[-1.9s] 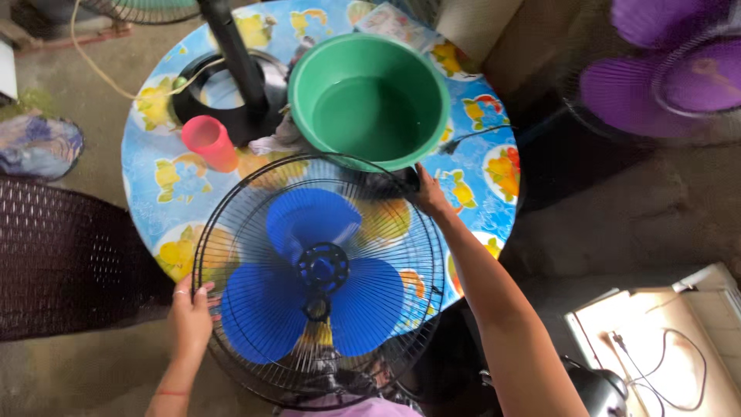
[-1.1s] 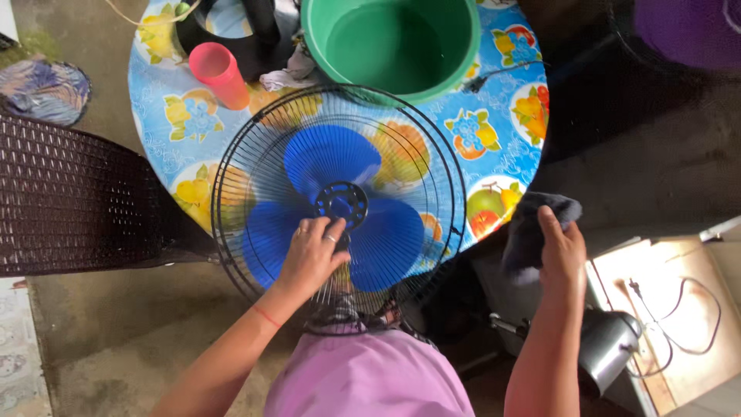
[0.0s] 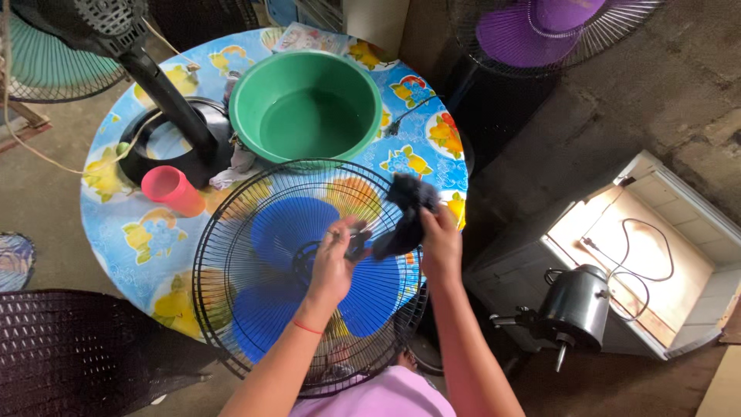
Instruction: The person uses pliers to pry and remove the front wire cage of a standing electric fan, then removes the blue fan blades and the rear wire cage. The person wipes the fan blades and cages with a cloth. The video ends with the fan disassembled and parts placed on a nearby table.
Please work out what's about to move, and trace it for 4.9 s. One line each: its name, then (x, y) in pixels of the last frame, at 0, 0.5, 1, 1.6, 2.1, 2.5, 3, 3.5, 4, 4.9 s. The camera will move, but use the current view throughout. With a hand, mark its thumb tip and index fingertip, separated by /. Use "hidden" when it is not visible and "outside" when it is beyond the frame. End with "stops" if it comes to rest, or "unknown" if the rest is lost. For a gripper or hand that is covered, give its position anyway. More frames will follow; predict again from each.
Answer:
dark gray cloth: (405, 215) (383, 244) (401, 255) (434, 230) (442, 248) (461, 245) (398, 215) (464, 236) (707, 355) (553, 290)
black plastic ring nut: (358, 243) hidden hidden hidden hidden hidden hidden (414, 203) stops
left hand: (344, 228)/(355, 219) (379, 236)/(370, 229) (387, 214)/(400, 220) (428, 245)/(434, 236) (418, 225)/(423, 223) (436, 222)/(437, 204) (309, 255)/(307, 246) (372, 228)/(373, 222) (598, 285)/(576, 260) (517, 259)/(507, 269)
right hand: (421, 210)/(420, 201) (416, 220)/(409, 224) (414, 245)/(411, 209) (444, 207)/(431, 209) (460, 219)/(441, 213) (455, 228)/(460, 219) (421, 216)/(415, 194) (491, 221)/(475, 217) (694, 349)/(717, 336) (528, 299)/(534, 297)

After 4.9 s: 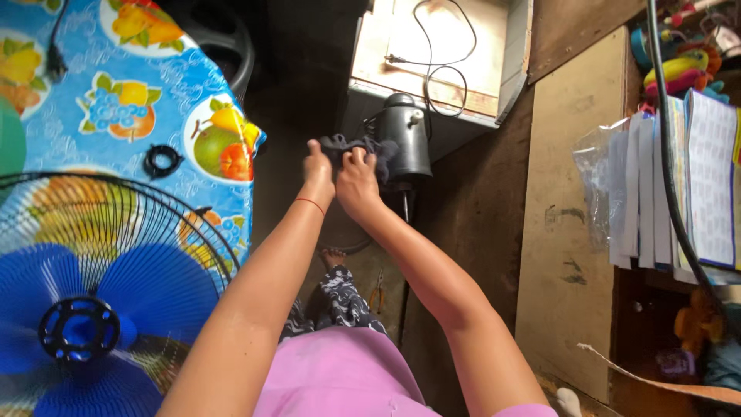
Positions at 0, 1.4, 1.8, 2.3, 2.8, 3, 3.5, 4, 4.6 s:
dark gray cloth: (357, 152) outside (40, 286) outside (88, 338) outside outside outside (190, 275)
black rear wire fan cage: (79, 329) (107, 317) (92, 334) (166, 242) (208, 234) (237, 227) (246, 231) (254, 231) (243, 239)
left hand: (315, 138)/(321, 148) outside outside outside outside (7, 405)/outside (17, 394)/outside (26, 388)/(3, 331) (34, 399)/(6, 346)
right hand: (340, 179)/(345, 171) (47, 338)/outside (6, 267)/(7, 257) (34, 384)/outside (143, 344)/(90, 342) (21, 328)/outside (53, 275)/outside (8, 174)/outside (229, 269)/(169, 265)

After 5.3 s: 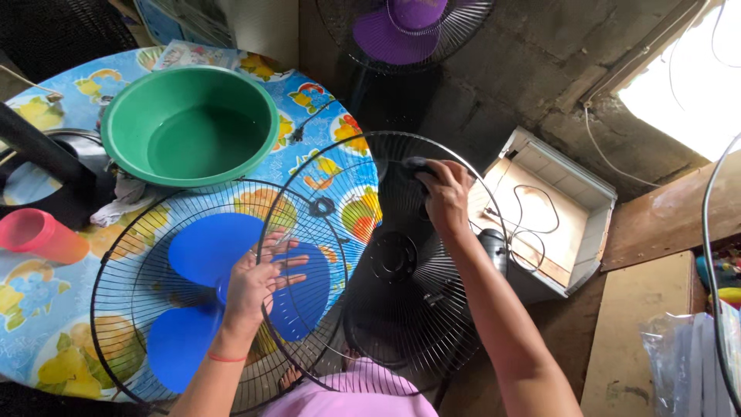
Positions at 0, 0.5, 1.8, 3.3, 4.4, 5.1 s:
dark gray cloth: (419, 171) (406, 169) (416, 149) (472, 199) (319, 262) (357, 217)
black rear wire fan cage: (390, 257) (383, 252) (387, 262) (366, 217) (388, 181) (396, 205)
left hand: (274, 267)/(282, 232) (268, 267)/(274, 230) (279, 279)/(283, 239) (252, 256)/(262, 230) (291, 248)/(294, 226) (304, 250)/(309, 239)
right hand: (427, 180)/(416, 169) (412, 198)/(398, 188) (415, 154)/(420, 132) (468, 200)/(493, 186) (324, 305)/(305, 270) (352, 271)/(344, 237)

